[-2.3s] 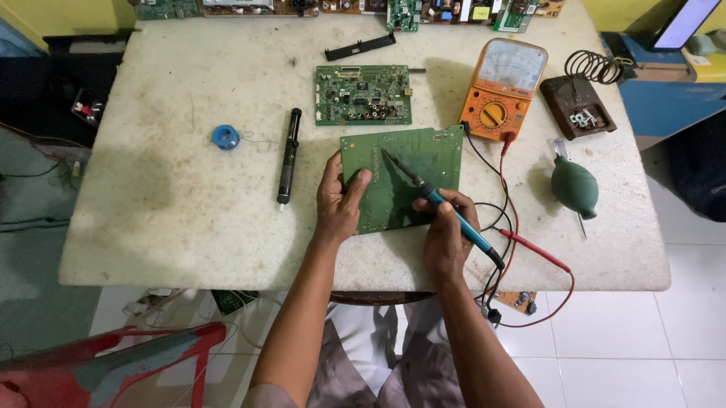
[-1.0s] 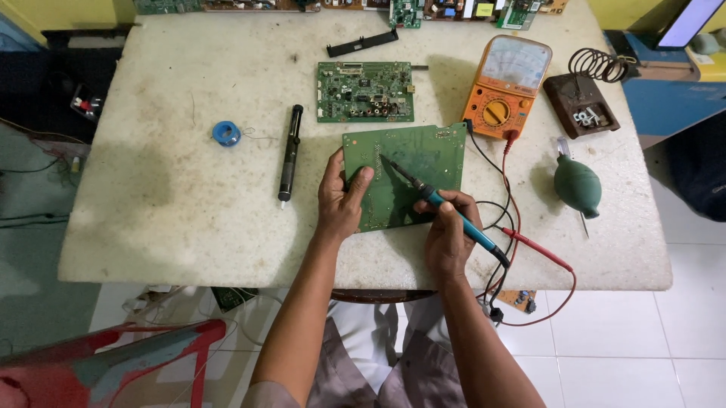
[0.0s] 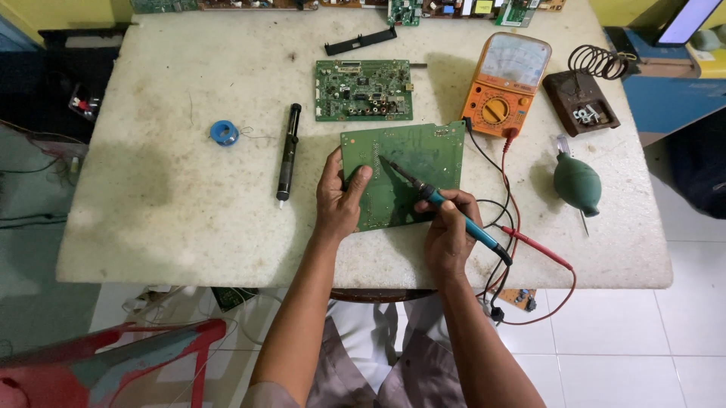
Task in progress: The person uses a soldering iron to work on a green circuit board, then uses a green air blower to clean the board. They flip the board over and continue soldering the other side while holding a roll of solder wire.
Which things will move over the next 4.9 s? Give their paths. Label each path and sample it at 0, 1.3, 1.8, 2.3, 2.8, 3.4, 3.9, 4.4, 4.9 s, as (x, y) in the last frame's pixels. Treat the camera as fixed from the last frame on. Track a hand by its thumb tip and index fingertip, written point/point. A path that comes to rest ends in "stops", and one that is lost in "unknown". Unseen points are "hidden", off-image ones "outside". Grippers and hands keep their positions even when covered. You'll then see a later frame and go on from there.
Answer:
large green circuit board with plain solder side: (402, 177) (386, 198) (387, 193) stops
teal soldering iron: (442, 204) (453, 209) (449, 207) (441, 203) (427, 205) (426, 208) (433, 200) (428, 207) (432, 201)
blue spool of solder wire: (223, 133) (223, 133) (290, 169) (360, 208) (348, 195) (323, 185) (355, 197) (370, 198) (311, 171)
left hand: (364, 167)/(356, 141) (347, 178)/(326, 161) (232, 127)/(232, 125) (382, 202)/(387, 200) (374, 188)/(380, 186) (340, 169)/(347, 163) (375, 194)/(374, 192) (395, 197)/(390, 197) (340, 159)/(342, 156)
right hand: (446, 204)/(442, 194) (459, 209)/(457, 199) (452, 205)/(453, 194) (435, 199)/(431, 185) (407, 209)/(417, 198) (419, 209)/(420, 193) (421, 200)/(421, 184) (411, 204)/(422, 192) (430, 206)/(424, 191)

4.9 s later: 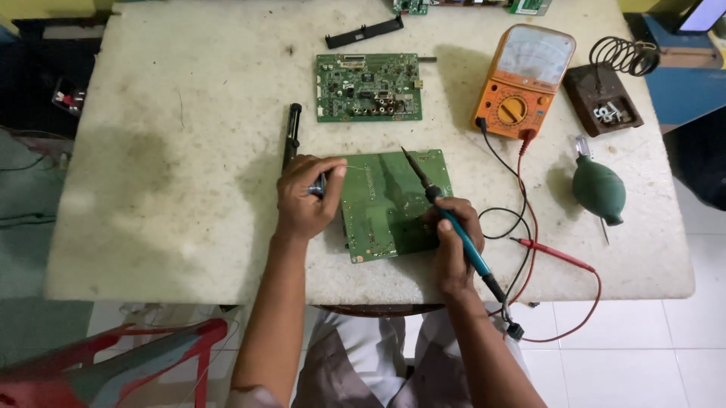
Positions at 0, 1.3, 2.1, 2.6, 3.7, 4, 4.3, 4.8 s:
blue spool of solder wire: (316, 186) (330, 179) stops
right hand: (446, 220)/(438, 202) (434, 205)/(432, 196) stops

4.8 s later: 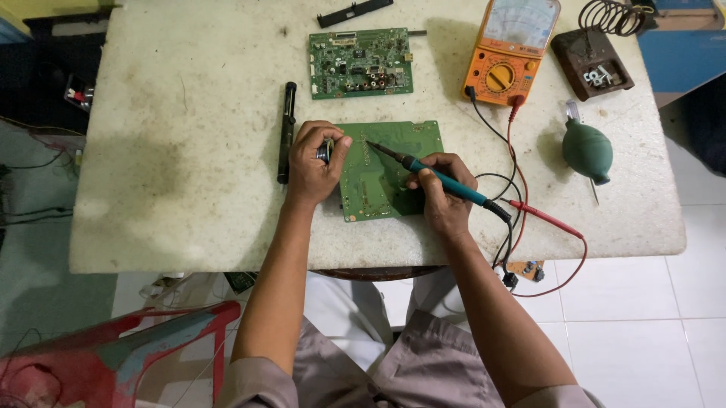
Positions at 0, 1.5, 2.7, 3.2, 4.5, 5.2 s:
blue spool of solder wire: (323, 152) (324, 152) (257, 157) stops
left hand: (348, 136)/(341, 140) (349, 137)/(342, 141) (353, 133)/(350, 145) (342, 144)/(345, 121) (342, 147)/(340, 123) (339, 147)/(338, 125)
right hand: (423, 169)/(421, 162) (424, 170)/(423, 164) (436, 169)/(436, 158) (432, 182)/(431, 170) (440, 183)/(434, 172) (431, 180)/(427, 170)

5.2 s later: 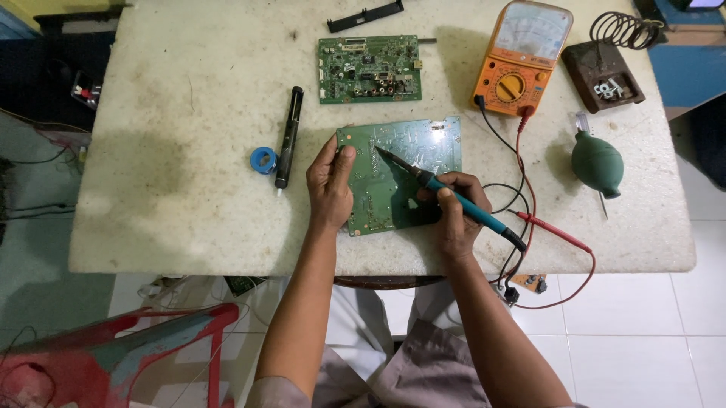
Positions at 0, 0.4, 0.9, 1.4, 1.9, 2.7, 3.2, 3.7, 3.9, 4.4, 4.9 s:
teal soldering iron: (445, 192) (445, 191) (444, 190) (444, 189) (443, 188) (443, 187) (441, 186) (462, 181) (472, 180) (474, 186) (482, 187)
left hand: (346, 152)/(346, 130) (349, 151)/(348, 127) (346, 152)/(347, 131) (349, 152)/(348, 130) (346, 152)/(346, 130) (347, 153)/(346, 130) (346, 152)/(346, 130) (350, 151)/(351, 129) (351, 150)/(352, 127) (350, 151)/(351, 129) (376, 146)/(354, 133)
right hand: (439, 188)/(435, 178) (439, 188)/(436, 176) (438, 185)/(436, 177) (437, 187)/(435, 176) (440, 184)/(438, 175) (440, 184)/(436, 175) (438, 184)/(438, 174) (464, 182)/(469, 161) (467, 180)/(480, 155) (445, 168)/(471, 156) (447, 168)/(483, 163)

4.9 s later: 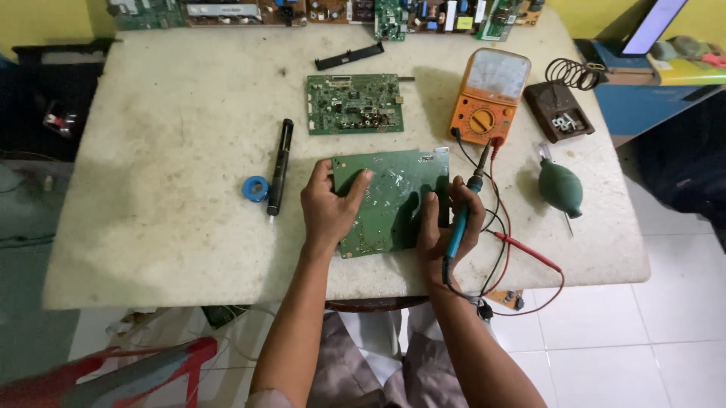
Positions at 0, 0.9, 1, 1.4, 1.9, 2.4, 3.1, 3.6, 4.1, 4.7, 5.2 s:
large green circuit board with plain solder side: (391, 202) (396, 170) (396, 167) (396, 168) (396, 169) (396, 168) (394, 168) (392, 168) stops
teal soldering iron: (465, 210) (444, 223) (438, 215) (438, 207) (434, 206) (432, 202) (437, 207) (428, 201) (427, 200) (433, 199) (425, 200)
left hand: (367, 174)/(346, 162) (343, 164)/(350, 163) stops
right hand: (432, 194)/(464, 188) (441, 234)/(448, 200) (440, 229)/(438, 196) (438, 203)/(434, 192) (433, 200)/(429, 193) (431, 198)/(427, 191) (437, 199)/(430, 193) (429, 197)/(425, 190) (427, 195)/(423, 188) (434, 194)/(430, 187) (421, 192)/(419, 183)

